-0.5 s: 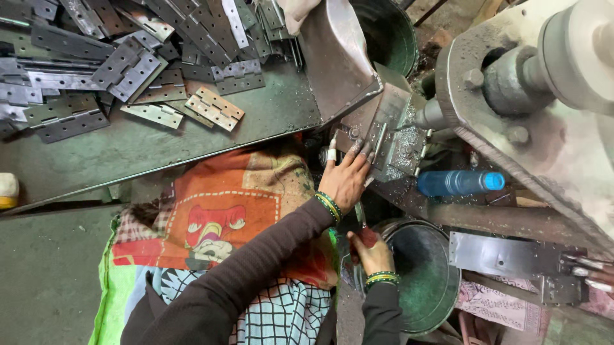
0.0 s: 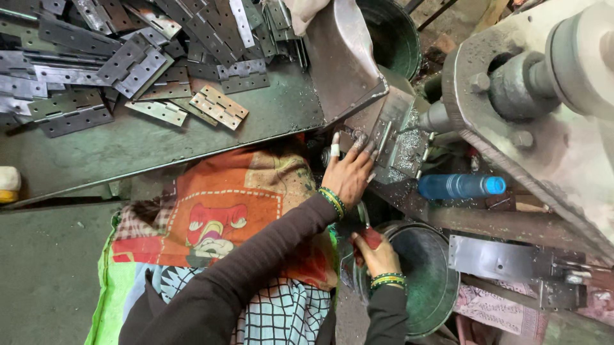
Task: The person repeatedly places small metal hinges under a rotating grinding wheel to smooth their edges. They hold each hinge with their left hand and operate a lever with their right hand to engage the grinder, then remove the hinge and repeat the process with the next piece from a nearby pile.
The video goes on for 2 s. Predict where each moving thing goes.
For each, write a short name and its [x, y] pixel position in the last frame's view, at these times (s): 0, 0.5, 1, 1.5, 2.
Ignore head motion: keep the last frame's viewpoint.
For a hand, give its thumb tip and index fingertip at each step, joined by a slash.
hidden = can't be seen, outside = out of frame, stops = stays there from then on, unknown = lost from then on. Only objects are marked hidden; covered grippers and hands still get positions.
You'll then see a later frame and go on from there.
steel butt hinge: [382, 141] [384, 135] [385, 136] [385, 136] [387, 130]
metal lever with red handle: [370, 235] [363, 236] [358, 237] [362, 237] [374, 234]
right hand: [355, 235]/[362, 243] [347, 233]/[354, 239] [342, 235]/[353, 237] [347, 235]/[352, 240] [362, 238]/[365, 248]

